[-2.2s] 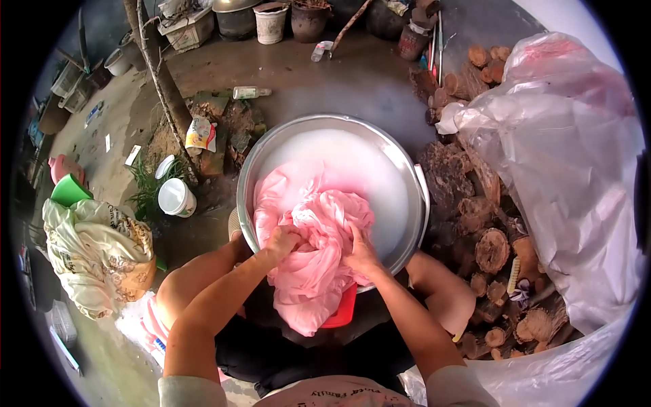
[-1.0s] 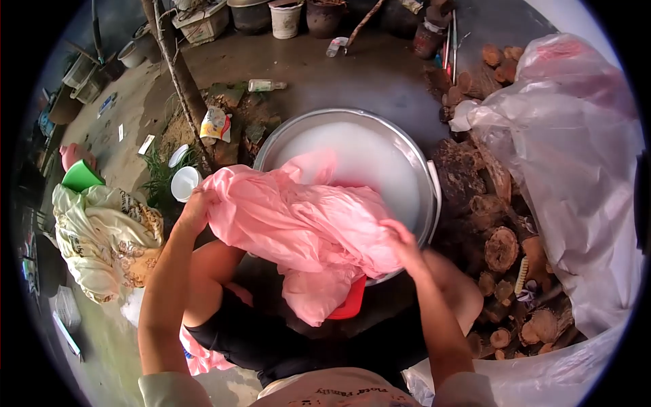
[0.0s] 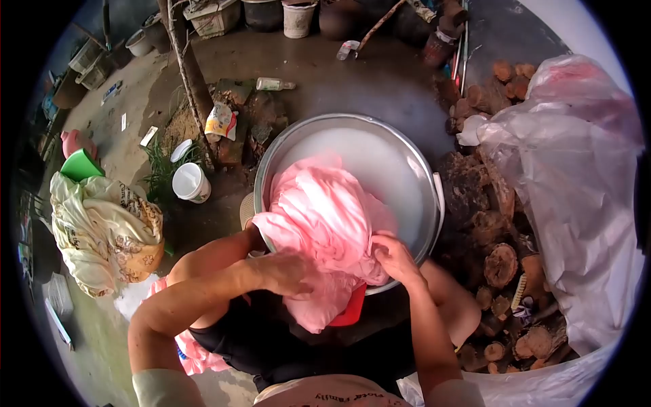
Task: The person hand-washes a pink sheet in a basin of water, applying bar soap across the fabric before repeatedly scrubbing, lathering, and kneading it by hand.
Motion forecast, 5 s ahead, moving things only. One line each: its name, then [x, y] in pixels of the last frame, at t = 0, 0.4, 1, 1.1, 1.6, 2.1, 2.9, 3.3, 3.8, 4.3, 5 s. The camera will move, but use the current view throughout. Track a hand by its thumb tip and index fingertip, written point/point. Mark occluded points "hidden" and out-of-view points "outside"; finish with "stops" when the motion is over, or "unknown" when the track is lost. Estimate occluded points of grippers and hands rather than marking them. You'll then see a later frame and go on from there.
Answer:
pink sheet: [323, 232] [310, 225] [295, 207] [293, 203] [291, 201] [304, 219] [325, 230] [330, 236] [336, 237] [328, 238] [329, 242]
left hand: [310, 282]/[322, 268] [253, 216]/[248, 204] [205, 198]/[198, 194] [210, 194]/[206, 195] [211, 182]/[204, 187] [218, 154]/[218, 170] [328, 252]/[326, 249] [324, 185]/[326, 193] [367, 239]/[374, 232] [323, 197]/[324, 186] [352, 196]/[351, 183]
right hand: [379, 246]/[376, 239] [278, 234]/[268, 223] [249, 233]/[244, 230] [247, 230]/[244, 228] [249, 222]/[244, 219] [334, 215]/[332, 202] [343, 190]/[354, 180] [330, 229]/[327, 217] [335, 263]/[341, 241] [364, 189]/[372, 182] [362, 201]/[367, 196]

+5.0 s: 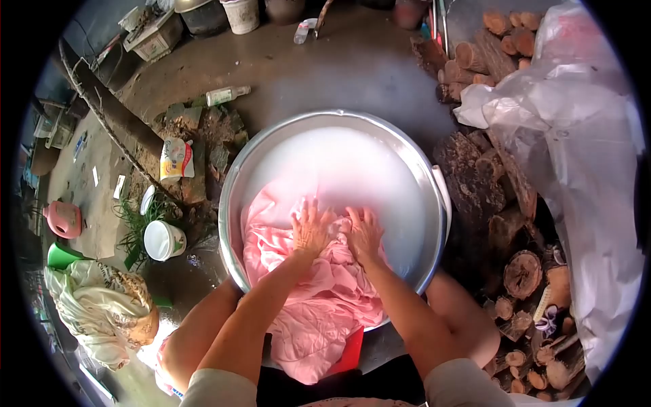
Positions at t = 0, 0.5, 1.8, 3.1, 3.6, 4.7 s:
pink sheet: [315, 285] [317, 284] [319, 281] [309, 277] [309, 281] [303, 280]
left hand: [333, 223]/[328, 207] [348, 229]/[342, 214] [346, 226]/[342, 218] [336, 300]/[341, 285] [340, 273]/[342, 258] [339, 266]/[336, 251]
right hand: [347, 226]/[352, 217] [355, 222]/[358, 215] [351, 229]/[351, 217] [347, 302]/[342, 286] [344, 278]/[342, 259] [341, 271]/[340, 259]

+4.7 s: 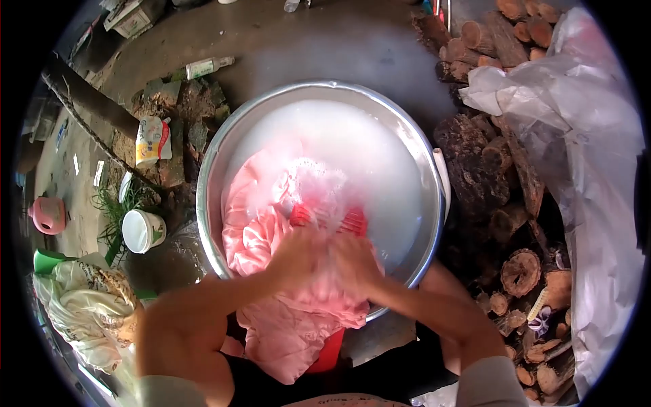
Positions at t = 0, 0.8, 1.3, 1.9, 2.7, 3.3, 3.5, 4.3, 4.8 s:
pink sheet: [290, 277] [310, 297] [404, 333] [338, 300] [298, 254] [303, 256] [301, 269] stops
left hand: [330, 262]/[327, 245] [293, 196]/[286, 208] [356, 278]/[333, 222] [452, 406]/[485, 309] [331, 211]/[322, 204] [326, 203]/[320, 194] [327, 250]/[331, 231] [301, 278]/[311, 262] [281, 274]/[283, 259]
right hand: [332, 265]/[331, 252] [420, 248]/[424, 208] unknown

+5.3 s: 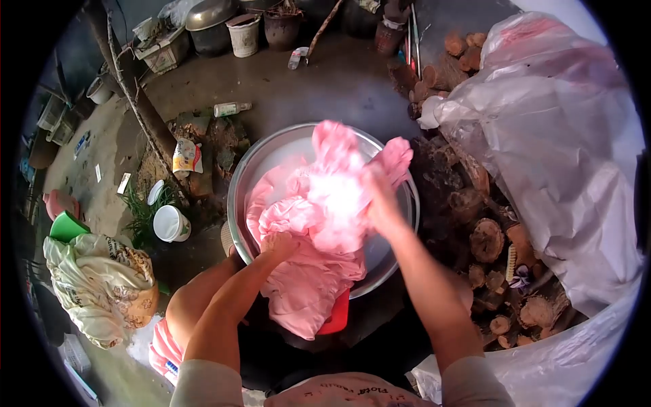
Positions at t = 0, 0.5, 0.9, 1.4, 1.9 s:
pink sheet: [317, 229] [311, 240] [314, 233] [307, 238] [312, 231]
left hand: [298, 244]/[287, 239] [274, 252]/[275, 247] [296, 207]/[292, 186] [331, 213]/[325, 203] [327, 220]/[327, 205]
right hand: [362, 182]/[360, 172] [359, 207]/[368, 189] [349, 218]/[346, 198] [359, 208]/[362, 206] [340, 218]/[341, 215]

